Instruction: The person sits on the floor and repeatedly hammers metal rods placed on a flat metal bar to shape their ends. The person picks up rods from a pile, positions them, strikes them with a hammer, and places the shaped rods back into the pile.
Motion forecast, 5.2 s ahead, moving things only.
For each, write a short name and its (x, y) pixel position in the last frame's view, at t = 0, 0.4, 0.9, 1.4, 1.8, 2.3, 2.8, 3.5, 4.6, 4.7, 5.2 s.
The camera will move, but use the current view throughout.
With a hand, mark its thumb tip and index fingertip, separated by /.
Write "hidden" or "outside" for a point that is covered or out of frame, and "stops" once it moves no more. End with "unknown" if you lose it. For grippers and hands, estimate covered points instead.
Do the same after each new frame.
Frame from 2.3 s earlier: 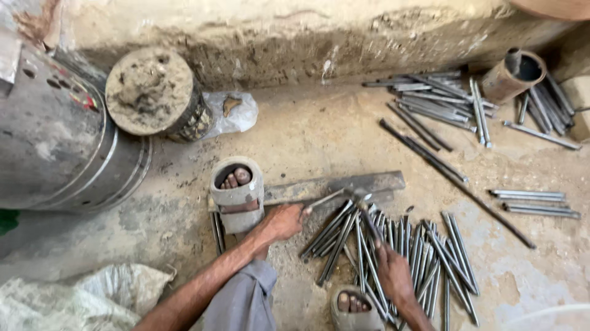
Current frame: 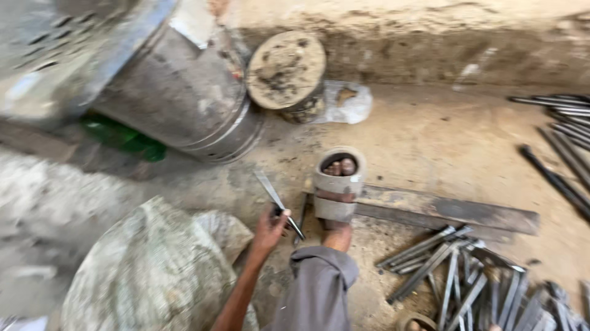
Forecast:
hammer: hidden (493, 294) (485, 293) (493, 269) (495, 254) (491, 254) (494, 252) (508, 247) (495, 244) (530, 240) (520, 240)
short steel rod: (279, 204) (379, 196) (421, 233) (423, 224) (423, 228) (428, 222) (425, 213) (427, 214) (423, 213) stops
left hand: (288, 211)/(286, 211) (392, 205)/(401, 202) (422, 235)/(428, 213) (401, 221)/(394, 236) (393, 224)/(395, 226) (401, 224)/(393, 229) (402, 215)/(386, 226) (404, 217)/(382, 226) (402, 213)/(381, 219) (402, 215)/(380, 222) (402, 213)/(376, 221)
right hand: (489, 304)/(471, 316) outside outside (499, 317)/(478, 328) (495, 294)/(478, 301) (490, 292)/(483, 291) (495, 292)/(480, 305) (519, 294)/(499, 305) (501, 279)/(484, 288) (536, 286)/(509, 298) (526, 281)/(506, 297)

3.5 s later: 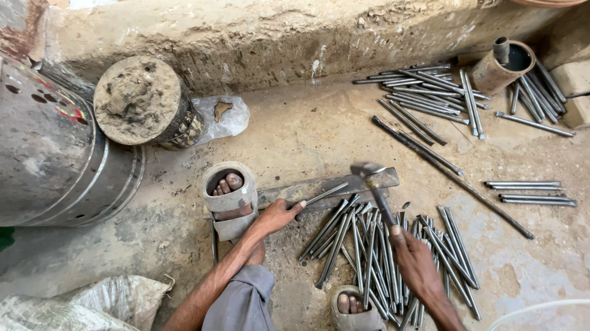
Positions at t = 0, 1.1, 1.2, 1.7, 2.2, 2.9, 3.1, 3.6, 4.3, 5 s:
hammer: (381, 200) (372, 201) (390, 189) (386, 191) (370, 201) (411, 203) (375, 216) (388, 222) (391, 202) (378, 208)
left hand: (304, 205)/(291, 220) (303, 202)/(289, 214) (303, 204)/(289, 217) (302, 203)/(284, 217) (301, 203)/(282, 218) (302, 208)/(298, 209) (304, 206)/(300, 207) (304, 207)/(298, 210) (306, 208)/(295, 213) (303, 206)/(294, 191)
right hand: (396, 234)/(389, 248) (383, 227)/(376, 240) (402, 223)/(392, 239) (398, 221)/(392, 239) (386, 229)/(383, 247) (416, 242)/(403, 258) (384, 237)/(376, 246) (390, 235)/(377, 248) (400, 233)/(393, 248) (387, 236)/(380, 251)

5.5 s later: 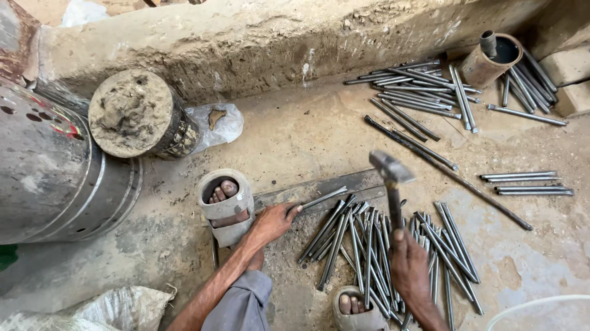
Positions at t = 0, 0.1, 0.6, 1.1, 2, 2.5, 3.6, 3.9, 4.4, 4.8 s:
hammer: (394, 200) (375, 210) (400, 215) (387, 202) (390, 189) (373, 199) (385, 195) (357, 200) (381, 190) (365, 198)
left hand: (302, 209)/(301, 202) (302, 210)/(301, 205) (299, 210)/(297, 212) (298, 210)/(295, 213) (302, 213)/(295, 216) (302, 212)/(292, 218) (299, 208)/(293, 212) stops
right hand: (398, 235)/(389, 248) (384, 237)/(378, 251) (390, 245)/(383, 253) (389, 236)/(383, 235) (396, 227)/(390, 244) (385, 230)/(381, 246) (390, 230)/(382, 235) (377, 220)/(377, 241) (397, 222)/(393, 243) (380, 225)/(378, 246)

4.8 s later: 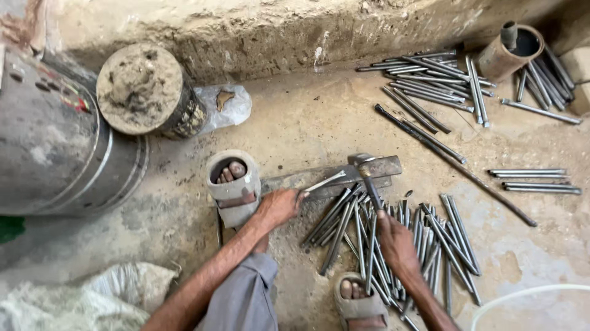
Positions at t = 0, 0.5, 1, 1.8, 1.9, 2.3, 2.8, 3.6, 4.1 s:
hammer: (371, 187) (363, 192) (365, 195) (367, 196) (366, 196) (370, 192) (369, 200) (391, 186) (396, 198)
short steel rod: (319, 185) (318, 185) (321, 196) (320, 187) (319, 188) (320, 187) (319, 186) (321, 186) (341, 207)
left hand: (305, 193)/(295, 199) (305, 195)/(299, 194) (305, 201)/(305, 196) (305, 198)/(293, 202) (305, 197)/(293, 199) (305, 197)/(295, 200) (307, 197)/(294, 200) (307, 198)/(294, 202) (316, 213)/(314, 207)
right hand: (384, 215)/(381, 235) (381, 216)/(381, 226) (375, 220)/(371, 227) (380, 224)/(378, 235) (378, 226)/(378, 232) (386, 219)/(383, 228) (381, 223)/(379, 233) (399, 220)/(391, 233) (406, 227)/(397, 249)

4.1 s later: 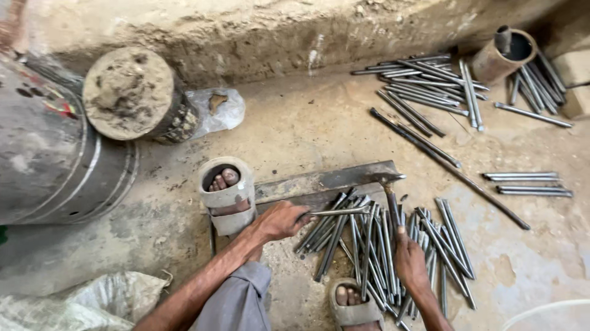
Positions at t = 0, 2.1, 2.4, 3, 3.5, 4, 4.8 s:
hammer: (392, 202) hidden (402, 216) (392, 204) (383, 192) (394, 179) (425, 193)
short steel rod: (213, 235) (205, 244) (205, 204) (322, 195) (319, 187) stops
left hand: (311, 219)/(309, 213) (206, 250)/(205, 252) (203, 229)/(205, 220) (302, 203)/(299, 195) (297, 198)/(294, 192) stops

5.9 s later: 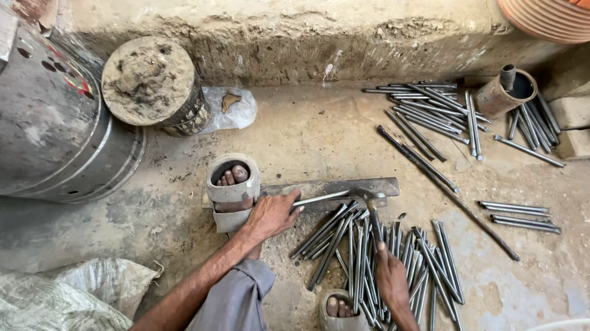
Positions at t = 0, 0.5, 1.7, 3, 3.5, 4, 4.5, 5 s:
hammer: (374, 219) (383, 212) (374, 212) (361, 217) (437, 215) (412, 201) (388, 202) (374, 214)
left hand: (300, 209)/(294, 196) (299, 208)/(294, 202) (294, 207)/(290, 202) (298, 208)/(292, 202) (297, 211)/(291, 204) (296, 210)/(290, 205) (295, 210)/(288, 206) (303, 208)/(299, 207)
right hand: (384, 246)/(376, 263) (385, 244)/(377, 262) (385, 237)/(378, 256) (373, 245)/(365, 258) (410, 247)/(392, 255) (405, 243)/(393, 258) (389, 241)/(378, 255) (383, 244)/(377, 266)

